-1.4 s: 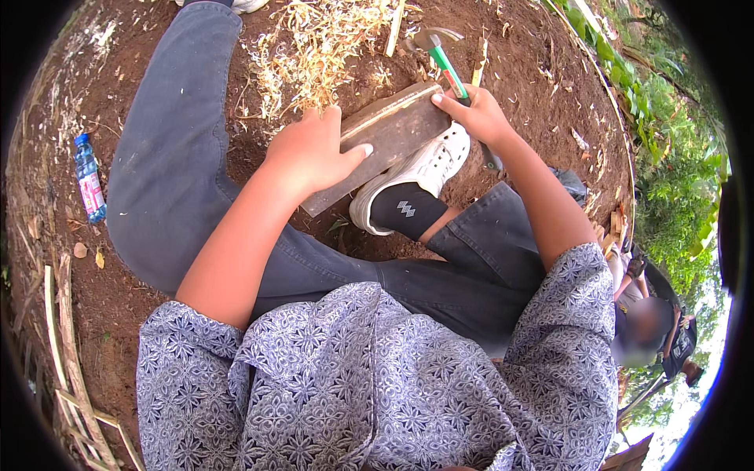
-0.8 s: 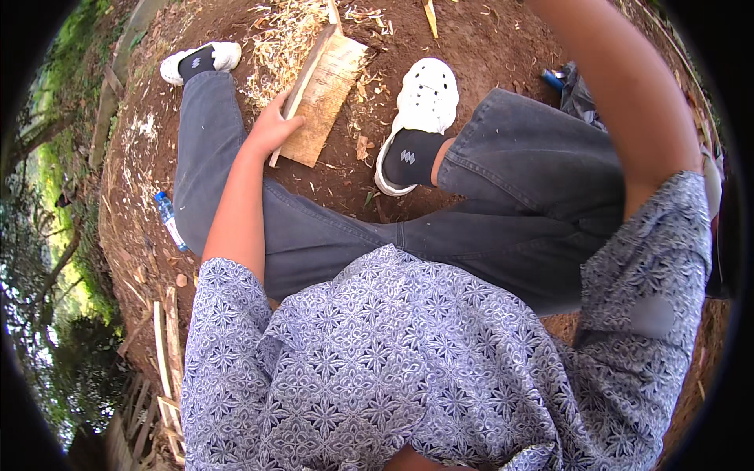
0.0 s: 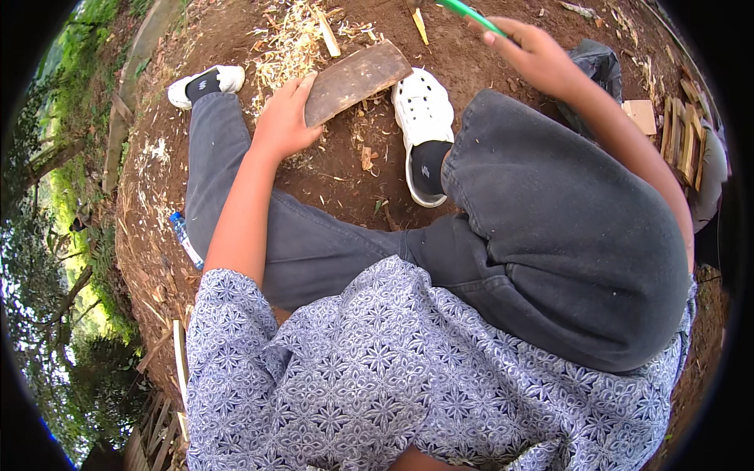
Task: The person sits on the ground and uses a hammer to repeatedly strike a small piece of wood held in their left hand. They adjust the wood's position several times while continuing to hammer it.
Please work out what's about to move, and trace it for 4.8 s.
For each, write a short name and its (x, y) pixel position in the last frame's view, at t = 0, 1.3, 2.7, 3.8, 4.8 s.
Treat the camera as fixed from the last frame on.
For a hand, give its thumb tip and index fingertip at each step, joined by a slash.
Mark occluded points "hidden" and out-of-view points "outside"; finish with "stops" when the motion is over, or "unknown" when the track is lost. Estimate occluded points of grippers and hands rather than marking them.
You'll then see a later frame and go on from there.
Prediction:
green-handled claw hammer: (485, 22) (424, 36) hidden (422, 35) (433, 42)
left hand: (313, 123)/(308, 74) (304, 115)/(314, 66) (300, 108)/(312, 58) (303, 110)/(315, 58) (304, 114)/(319, 61)
right hand: (483, 38)/(477, 30) (427, 31)/(433, 30) (430, 7)/outside (433, 39)/(405, 20) outside

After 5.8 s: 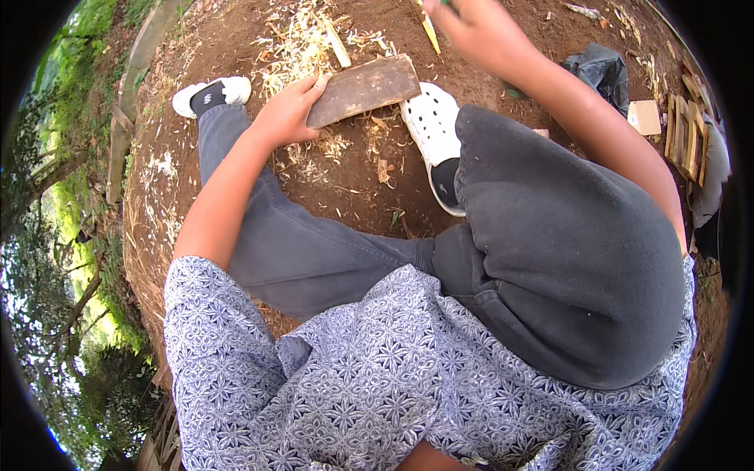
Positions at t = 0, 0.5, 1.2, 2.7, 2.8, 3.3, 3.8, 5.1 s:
joined wooden boards: (363, 88) (368, 87) (368, 90) (373, 101) (377, 101) (380, 100) (375, 107) (377, 94)
green-handled claw hammer: (449, 6) (480, 6) (455, 74) outside (461, 36) (468, 70) (450, 61) (475, 44)
left hand: (313, 129)/(327, 75) (320, 127)/(335, 73) (323, 129)/(334, 75) (332, 140)/(329, 91) (333, 140)/(332, 91) (332, 140)/(334, 91) (330, 139)/(332, 90) (327, 130)/(332, 83)
right hand: (435, 21)/(440, 21) (455, 32)/(461, 34) (454, 67)/(461, 66) (490, 4)/(466, 11) (476, 41)/(472, 49) (461, 70)/(476, 76) (454, 64)/(472, 75) (459, 50)/(464, 57)

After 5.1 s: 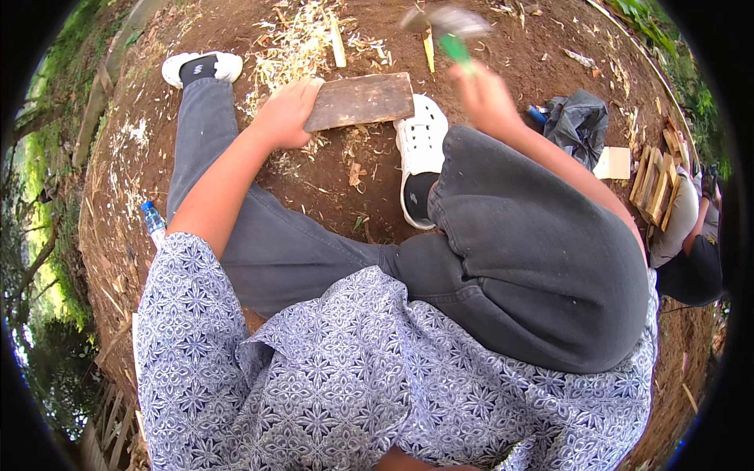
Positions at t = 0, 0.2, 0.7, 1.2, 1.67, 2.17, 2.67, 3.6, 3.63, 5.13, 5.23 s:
joined wooden boards: (358, 100) (349, 103) (323, 79) (324, 72) (369, 86) (356, 102) (373, 111) (378, 116) stops
green-handled claw hammer: (465, 66) (454, 34) (501, 54) (493, 65) (455, 68) (445, 59) (448, 64) (453, 72) stops
left hand: (303, 128)/(318, 82) (297, 127)/(311, 83) (286, 134)/(282, 84) (297, 132)/(283, 85) (356, 138)/(323, 84) (326, 162)/(303, 124) (324, 159)/(323, 146) (307, 147)/(318, 145) (308, 147)/(318, 145) (327, 153)/(323, 138) (328, 153)/(323, 139)
right hand: (449, 69)/(451, 77) (438, 58)/(444, 70) (489, 46)/(486, 67) (477, 59)/(482, 79) (423, 71)/(446, 80) (419, 64)/(437, 69) (425, 76)/(445, 74) (436, 82)/(448, 83) stops

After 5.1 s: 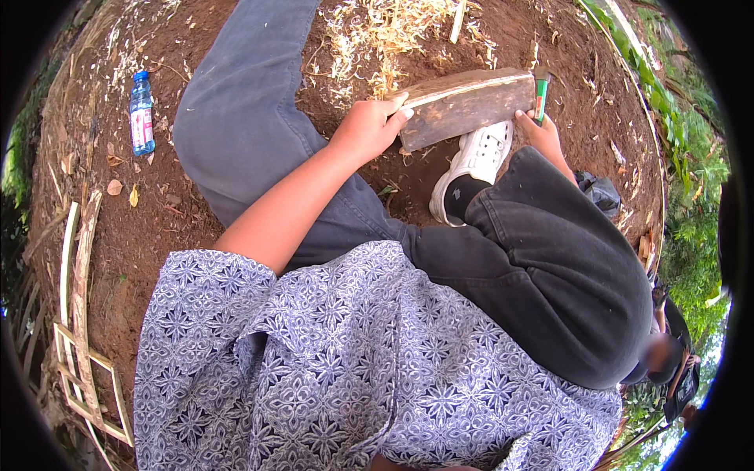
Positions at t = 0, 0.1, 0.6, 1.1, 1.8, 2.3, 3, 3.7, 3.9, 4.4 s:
joined wooden boards: (463, 107) (464, 107) (463, 105) (465, 105) (455, 76) (445, 49) (485, 45) (449, 72) (452, 81) (475, 94)
green-handled claw hammer: (540, 113) (541, 114) (540, 113) (542, 116) (546, 168) (533, 236) (520, 263) (520, 263) (520, 263) hidden
left hand: (409, 113)/(405, 95) (409, 114)/(405, 95) (409, 117)/(406, 103) (407, 109)/(404, 99) (387, 72)/(401, 76) (384, 68)/(392, 78) (371, 89)/(374, 102) (390, 91)/(382, 102) (395, 96)/(390, 90) (429, 103)/(422, 96)
right hand: (517, 113)/(524, 120) (517, 113)/(524, 120) (517, 113)/(525, 120) (521, 114)/(527, 126) (534, 185)/(525, 193) (519, 230)/(507, 235) (543, 247)/(542, 248) (567, 203)/(567, 203) (568, 197)/(567, 198) (682, 308)/(686, 299)

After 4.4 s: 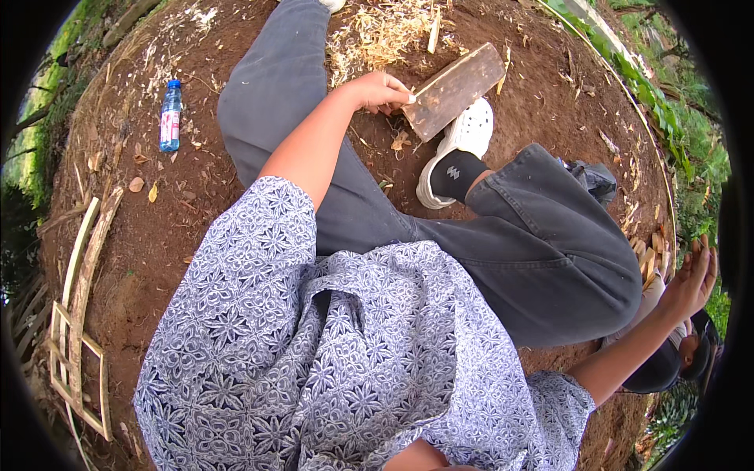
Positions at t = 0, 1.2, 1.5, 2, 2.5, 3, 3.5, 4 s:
left hand: (413, 100)/(409, 100) (430, 105)/(416, 103) (432, 104)/(415, 102) (433, 103)/(416, 102) (434, 105)/(417, 102) (435, 103)/(423, 98) stops
right hand: (701, 250)/(703, 241) (433, 111)/(435, 114) (433, 111)/(434, 115) (432, 110)/(434, 114) (431, 110)/(433, 114) (432, 111)/(434, 113) (429, 111)/(431, 113) (436, 101)/(438, 105)

